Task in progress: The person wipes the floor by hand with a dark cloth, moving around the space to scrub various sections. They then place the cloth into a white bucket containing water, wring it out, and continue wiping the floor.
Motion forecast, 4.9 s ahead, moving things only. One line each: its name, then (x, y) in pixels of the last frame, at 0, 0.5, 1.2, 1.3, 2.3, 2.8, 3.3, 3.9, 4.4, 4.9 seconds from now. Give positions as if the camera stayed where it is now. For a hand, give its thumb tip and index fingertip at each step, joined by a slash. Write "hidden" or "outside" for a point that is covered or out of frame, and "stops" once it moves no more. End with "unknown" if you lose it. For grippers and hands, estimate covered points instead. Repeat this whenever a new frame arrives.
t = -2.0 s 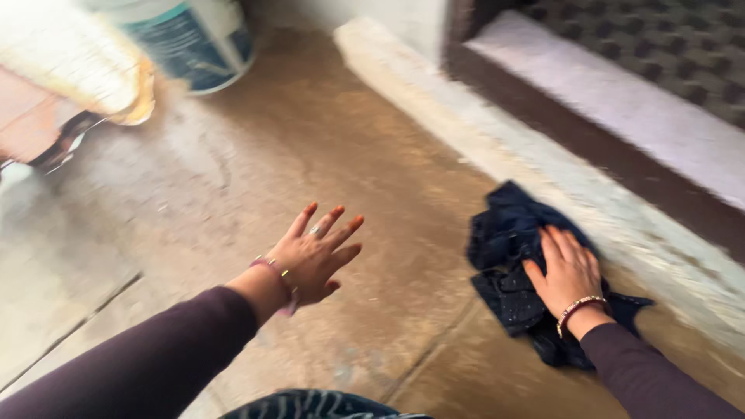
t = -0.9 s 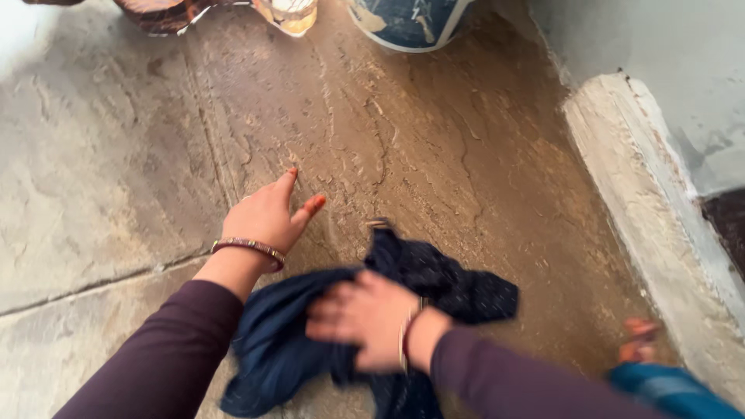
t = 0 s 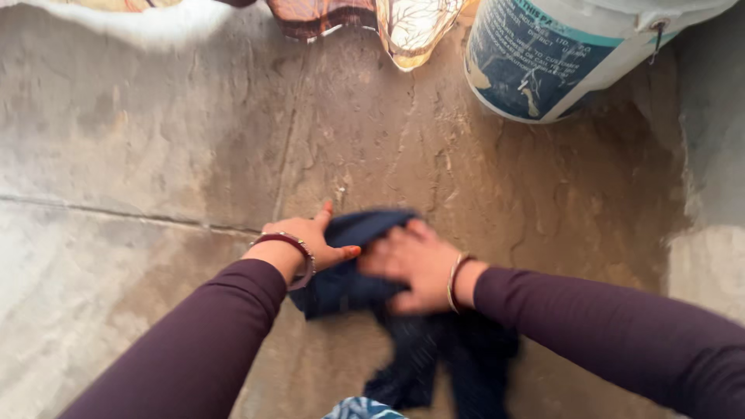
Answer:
dark navy cloth: (407, 308) (577, 156) (559, 174) (546, 179) (406, 216) (290, 306) (214, 338) (358, 153) (150, 181) (405, 133)
left hand: (357, 253)/(325, 199) (348, 282)/(341, 211) (348, 265)/(346, 213) (350, 266)/(343, 209) outside/(119, 385) (121, 304)/(113, 282) (111, 255)/(131, 220) (101, 245)/(113, 218) (91, 265)/(94, 191) (135, 214)/(134, 225)
right hand: (398, 311)/(364, 267) (559, 148)/(618, 135) (574, 152)/(583, 124) (527, 176)/(558, 163) (372, 247)/(403, 196) (295, 321)/(286, 266) (199, 377)/(172, 360) (338, 176)/(359, 126) (171, 213)/(144, 160) (367, 159)/(389, 108)

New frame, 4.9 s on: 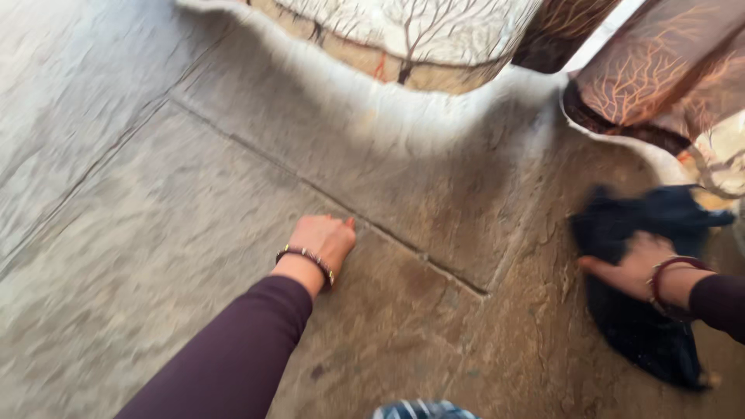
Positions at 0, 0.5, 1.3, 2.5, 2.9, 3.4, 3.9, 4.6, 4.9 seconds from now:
dark navy cloth: (646, 268) (450, 203) (381, 229) (414, 111) (257, 351) (342, 271) outside outside outside
left hand: (351, 230)/(339, 236) (325, 306)/(315, 269) (353, 306)/(307, 271) (319, 377)/(246, 337) outside/(150, 398) outside outside outside outside
right hand: (587, 272)/(626, 231) (465, 232)/(449, 179) (416, 255)/(383, 210) (379, 125)/(395, 80) outside/(276, 362) (352, 295)/(318, 234) outside outside outside

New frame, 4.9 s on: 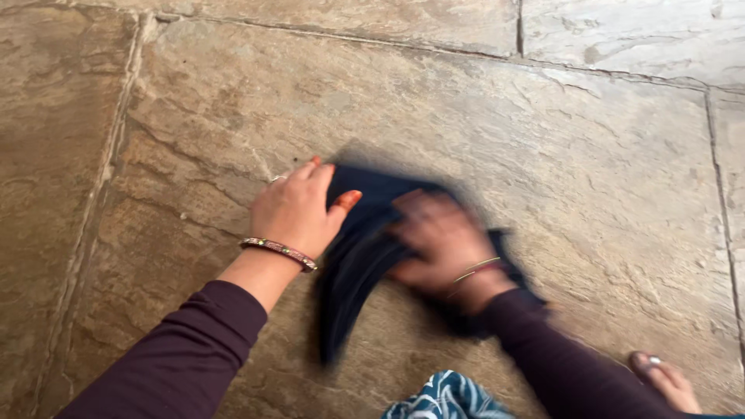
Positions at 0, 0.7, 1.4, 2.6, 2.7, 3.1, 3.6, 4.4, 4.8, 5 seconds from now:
dark navy cloth: (402, 244) (399, 110) outside outside outside (658, 64) outside (680, 43) (726, 157) (661, 143)
left hand: (358, 192)/(328, 161) (320, 232)/(316, 201) (498, 141)/(472, 126) (562, 132)/(589, 71) (569, 106)/(592, 73) (563, 143)/(575, 71) (445, 163)/(415, 92) (457, 162)/(422, 87) (463, 152)/(435, 76) (462, 163)/(435, 94)
right hand: (404, 275)/(397, 230) (369, 163)/(364, 114) outside unknown

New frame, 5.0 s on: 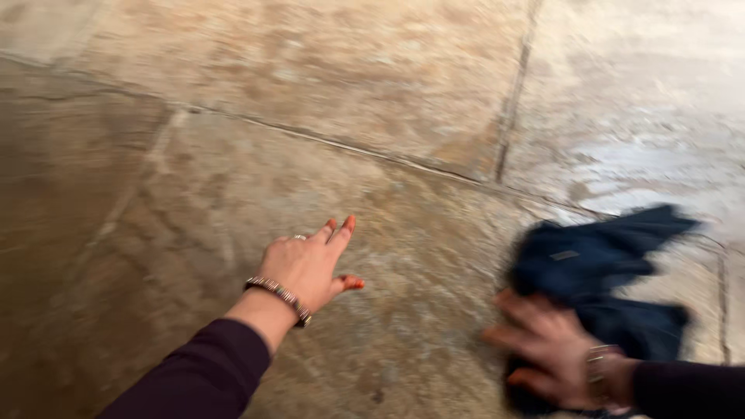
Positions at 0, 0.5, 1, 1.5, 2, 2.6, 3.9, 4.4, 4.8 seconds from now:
dark navy cloth: (594, 297) (419, 278) (266, 371) (266, 283) (85, 312) (393, 170) (358, 102) (301, 53) (185, 108)
left hand: (356, 287)/(343, 216) (61, 412)/(63, 359) (86, 387)/(113, 292) outside outside (79, 262)/(31, 218) (128, 234)/(85, 190) (137, 231)/(99, 192) (139, 235)/(95, 190)
right hand: (521, 370)/(495, 323) (396, 274)/(412, 237) outside/(211, 395) (266, 329)/(275, 281) (73, 380)/(47, 336) (357, 153)/(406, 140) (302, 137)/(315, 94) (288, 78)/(303, 46) unknown

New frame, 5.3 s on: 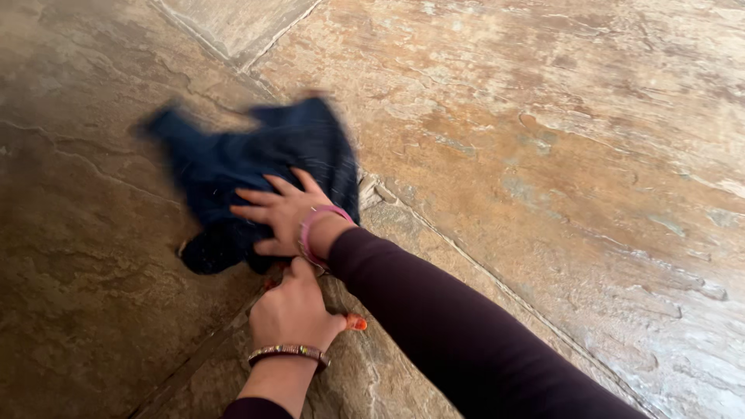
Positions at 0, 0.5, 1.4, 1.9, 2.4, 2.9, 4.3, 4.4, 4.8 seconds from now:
dark navy cloth: (262, 180) (638, 146) (673, 282) outside (729, 246) (559, 413) (442, 320) (448, 327) outside
left hand: (350, 322)/(302, 277) (319, 324)/(267, 271) (532, 326)/(504, 264) (478, 319)/(474, 313) (462, 346)/(457, 297) (415, 348)/(384, 313) outside outside outside
right hand: (258, 248)/(239, 201) (592, 175)/(625, 150) (634, 321)/(667, 280) outside (680, 271)/(714, 239) outside/(492, 400) (370, 347)/(400, 279) (358, 353)/(390, 294) outside

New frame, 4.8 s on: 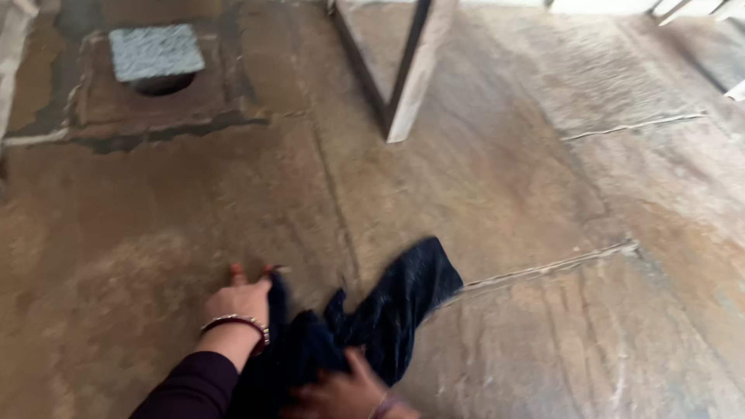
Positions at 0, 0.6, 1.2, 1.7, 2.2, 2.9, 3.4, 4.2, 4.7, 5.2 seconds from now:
dark navy cloth: (343, 338) (368, 284) (486, 280) (272, 271) (360, 194) (292, 98) (308, 267) (259, 418) (289, 252) outside
left hand: (246, 294)/(267, 263) (207, 292)/(205, 248) (208, 299)/(217, 280) (213, 351)/(221, 345) (189, 417)/(161, 338) (146, 277)/(129, 264) (127, 285)/(120, 281) outside outside outside
right hand: outside/(281, 391) (296, 378)/(315, 327) (443, 262)/(473, 251) (241, 308)/(231, 275) (350, 195)/(363, 167) (267, 85)/(289, 60) (282, 308)/(277, 255) outside (245, 258)/(259, 207) outside

